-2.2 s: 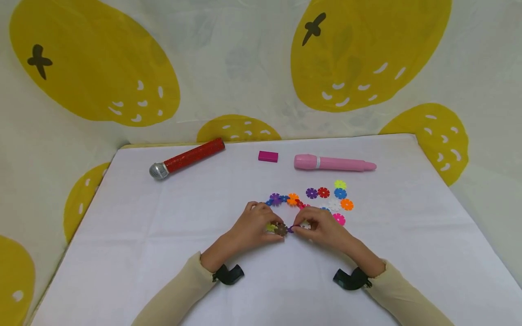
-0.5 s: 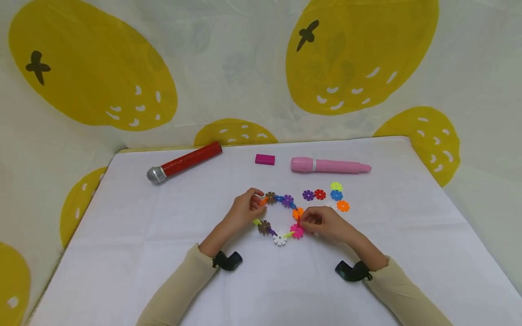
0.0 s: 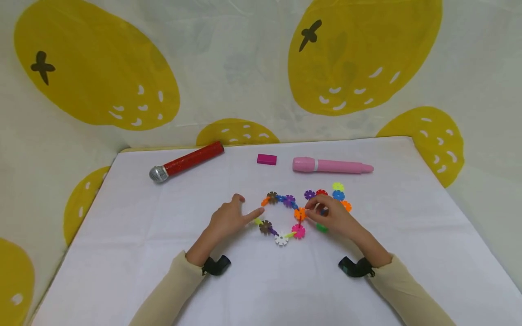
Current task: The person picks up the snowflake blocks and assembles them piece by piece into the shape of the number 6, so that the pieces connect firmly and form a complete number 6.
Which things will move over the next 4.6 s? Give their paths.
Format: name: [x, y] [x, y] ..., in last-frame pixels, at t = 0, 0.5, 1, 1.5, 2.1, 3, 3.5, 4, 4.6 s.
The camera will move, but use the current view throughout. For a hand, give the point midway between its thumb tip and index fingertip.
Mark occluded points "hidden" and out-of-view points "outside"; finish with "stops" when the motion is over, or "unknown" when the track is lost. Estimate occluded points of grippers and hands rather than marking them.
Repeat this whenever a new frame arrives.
white, yellow and brown snowflake segment: [259, 222] [257, 219] [248, 205] [253, 211] [251, 214] [253, 221] [255, 221] stops
left hand: [258, 207] [263, 207] [255, 196] [262, 204] [260, 215] [259, 225] stops
right hand: [313, 214] [326, 224] [325, 220] [318, 215] [276, 234] [279, 237] [279, 235] [278, 230] [279, 227]

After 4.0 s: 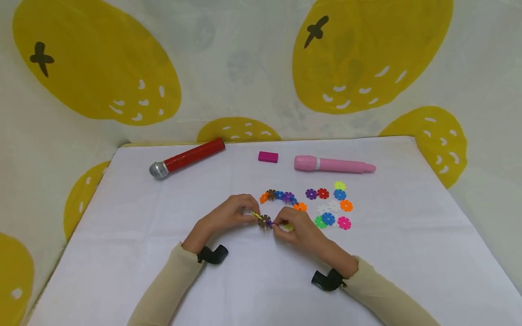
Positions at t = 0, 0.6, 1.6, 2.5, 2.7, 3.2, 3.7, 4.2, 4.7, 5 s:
multicolored snowflake block chain: [281, 211] [281, 211] [281, 213] [280, 221] [279, 221] [277, 222] [276, 221] [276, 226] stops
white, yellow and brown snowflake segment: [257, 216] [257, 217] [257, 222] [261, 208] [263, 206] [264, 202] [265, 200] [267, 204] [267, 207] [267, 208]
purple snowflake block: [311, 194] [311, 194] [311, 194] [311, 194] [311, 194] [311, 194] [311, 194] [311, 193] [301, 198] [288, 200]
left hand: [264, 221] [263, 221] [253, 214] [268, 216] [270, 215] [269, 207] [275, 200] [277, 201] stops
right hand: [279, 229] [280, 226] [297, 203] [306, 227] [305, 233] [311, 224] [319, 198] [315, 195] [307, 197] [297, 201]

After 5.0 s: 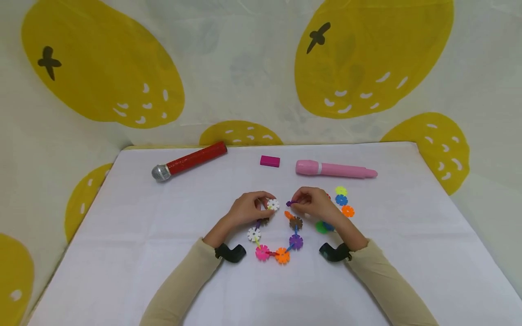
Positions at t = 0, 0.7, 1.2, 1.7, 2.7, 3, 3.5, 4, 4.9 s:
purple snowflake block: [290, 204] [284, 205] [283, 205] [282, 205] [278, 207] stops
red snowflake block: [326, 198] [326, 198] [326, 198] [326, 198] [323, 195] [324, 195] [322, 196] [307, 202] [287, 207]
right hand: [299, 205] [293, 206] [292, 206] [291, 206] [321, 199] [328, 198] [326, 197] [311, 198] [293, 203]

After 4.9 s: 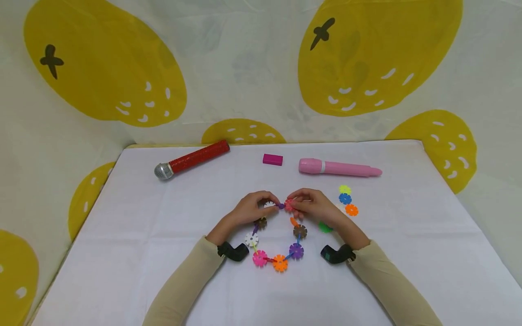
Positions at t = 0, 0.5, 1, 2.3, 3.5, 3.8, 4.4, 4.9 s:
multicolored snowflake block chain: [277, 236] [273, 235] [274, 235] [288, 236] [289, 234] [289, 232] [286, 229] [286, 229]
right hand: [296, 202] [293, 203] [295, 207] [298, 211] [300, 210] [304, 211] [320, 214] [333, 212]

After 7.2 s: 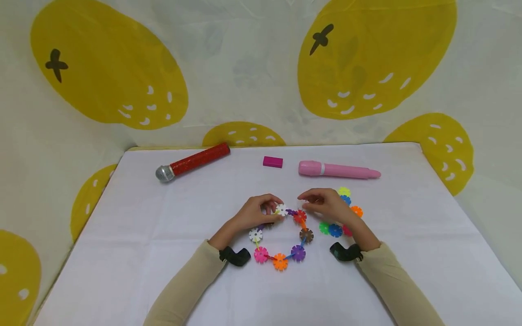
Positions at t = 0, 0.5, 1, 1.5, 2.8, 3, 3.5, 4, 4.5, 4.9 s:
white snowflake block: [303, 203] [290, 206] stops
green snowflake block: [325, 228] [325, 228] [325, 228] [325, 228] [324, 222] [324, 221] [325, 216] [317, 206] [302, 205] [298, 205]
right hand: [307, 203] [297, 206] [293, 209] [300, 209] [326, 225] [326, 224] [325, 220] [316, 209] [306, 202] [302, 200]

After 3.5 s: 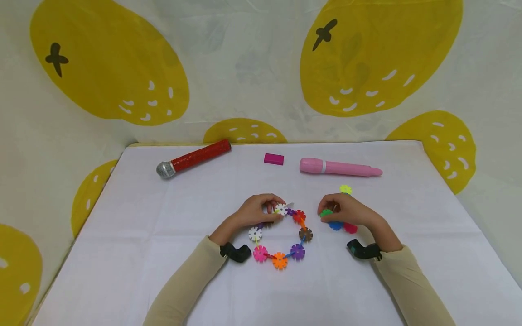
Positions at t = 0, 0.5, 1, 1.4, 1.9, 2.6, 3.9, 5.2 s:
multicolored snowflake block chain: [281, 235] [280, 235] [281, 235] [281, 235] [280, 237] [280, 237] [289, 240] [290, 241]
green snowflake block: [326, 214] [319, 204] [303, 203] [300, 203] [299, 204] [296, 205] [294, 200] [295, 201]
right hand: [327, 218] [317, 207] [307, 200] [304, 197] [304, 199] [301, 200] [301, 196] [326, 211]

